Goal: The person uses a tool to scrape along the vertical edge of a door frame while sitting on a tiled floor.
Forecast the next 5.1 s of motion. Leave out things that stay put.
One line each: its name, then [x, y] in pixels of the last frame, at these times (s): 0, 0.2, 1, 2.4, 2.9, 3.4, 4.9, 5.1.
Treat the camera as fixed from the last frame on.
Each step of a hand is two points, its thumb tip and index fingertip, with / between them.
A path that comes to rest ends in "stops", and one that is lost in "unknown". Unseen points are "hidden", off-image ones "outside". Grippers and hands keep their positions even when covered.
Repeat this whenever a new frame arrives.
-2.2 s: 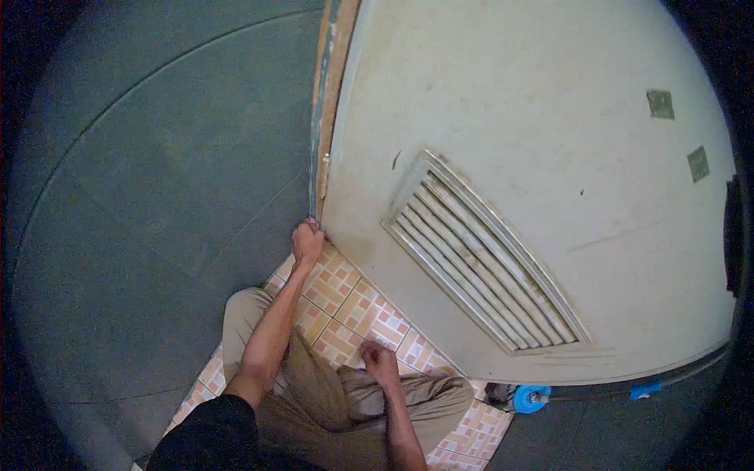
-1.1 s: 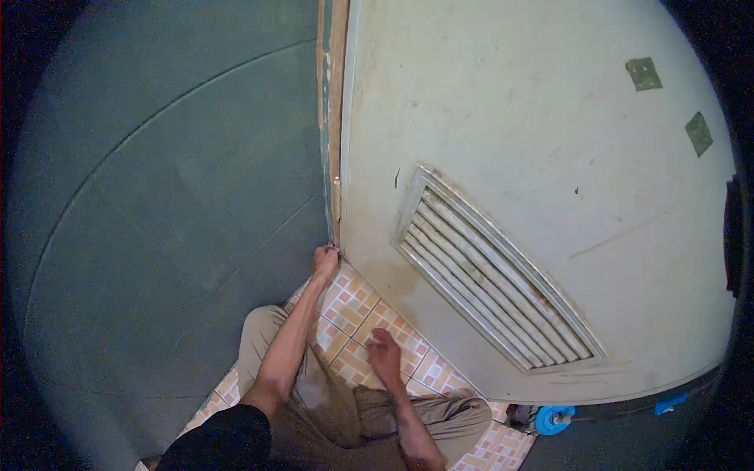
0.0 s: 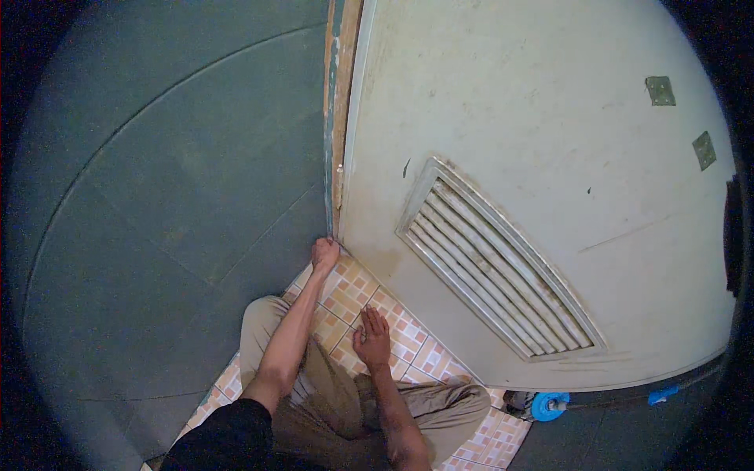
left hand: [330, 238]/[330, 245] [338, 237]/[337, 245] [340, 233]/[339, 239] [339, 240]/[339, 246] [340, 245]/[341, 253] [350, 246]/[351, 256] [341, 237]/[334, 238] [340, 239]/[334, 242]

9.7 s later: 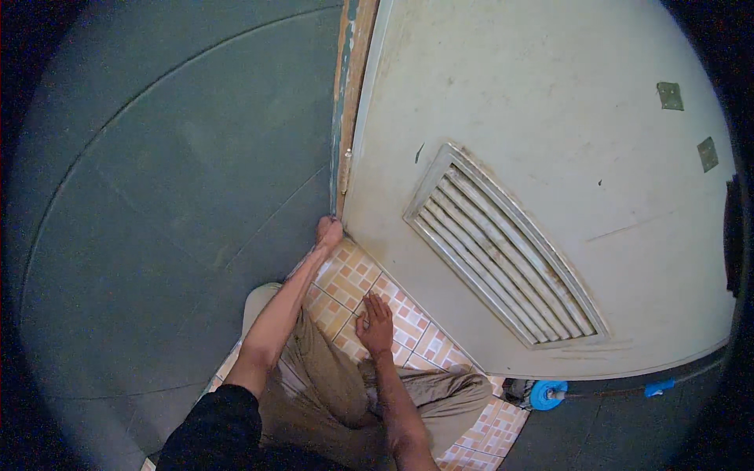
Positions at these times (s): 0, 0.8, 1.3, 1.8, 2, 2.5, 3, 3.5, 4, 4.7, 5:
left hand: [336, 218]/[337, 224] [336, 218]/[335, 224] [327, 219]/[325, 226] [331, 213]/[332, 218] [331, 219]/[332, 225] [333, 214]/[333, 222] [337, 225]/[335, 228] [322, 219]/[321, 223] [332, 213]/[332, 218] [330, 220]/[329, 222] [337, 221]/[336, 224]
right hand: [363, 315]/[368, 298] [364, 315]/[368, 297] [357, 314]/[362, 295] [359, 314]/[364, 296] [360, 314]/[364, 297] [359, 314]/[364, 296] [362, 315]/[368, 298] [353, 312]/[357, 294] [361, 314]/[365, 297] [492, 368]/[508, 373] [521, 382]/[543, 377]

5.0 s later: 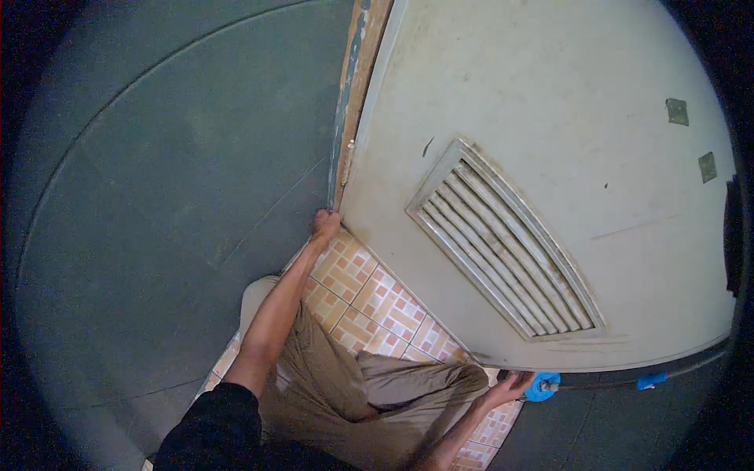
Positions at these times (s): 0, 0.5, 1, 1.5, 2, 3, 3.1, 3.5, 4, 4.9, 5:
right hand: [516, 374]/[538, 370] [510, 378]/[531, 370] [399, 339]/[407, 325] [363, 322]/[364, 301] stops

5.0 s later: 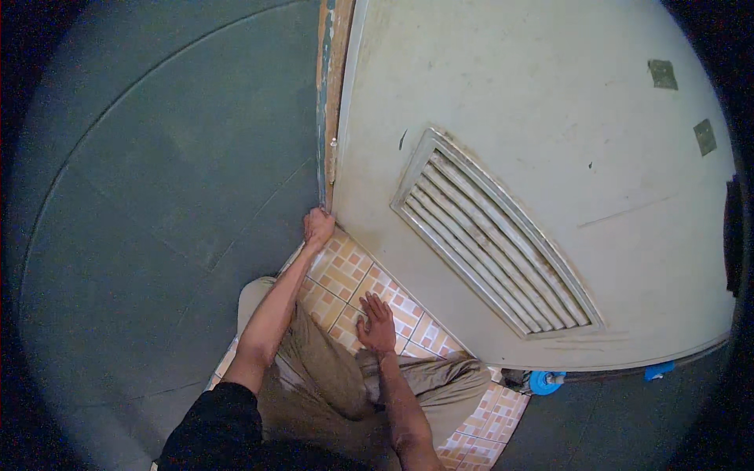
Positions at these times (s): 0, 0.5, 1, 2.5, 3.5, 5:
small piece of sandpaper: [324, 210] [320, 199] [320, 207] [326, 191] stops
left hand: [327, 211]/[324, 215] [325, 202]/[324, 209] [324, 211]/[322, 214] [329, 196]/[327, 196] [325, 198]/[324, 198] [324, 198]/[321, 200]

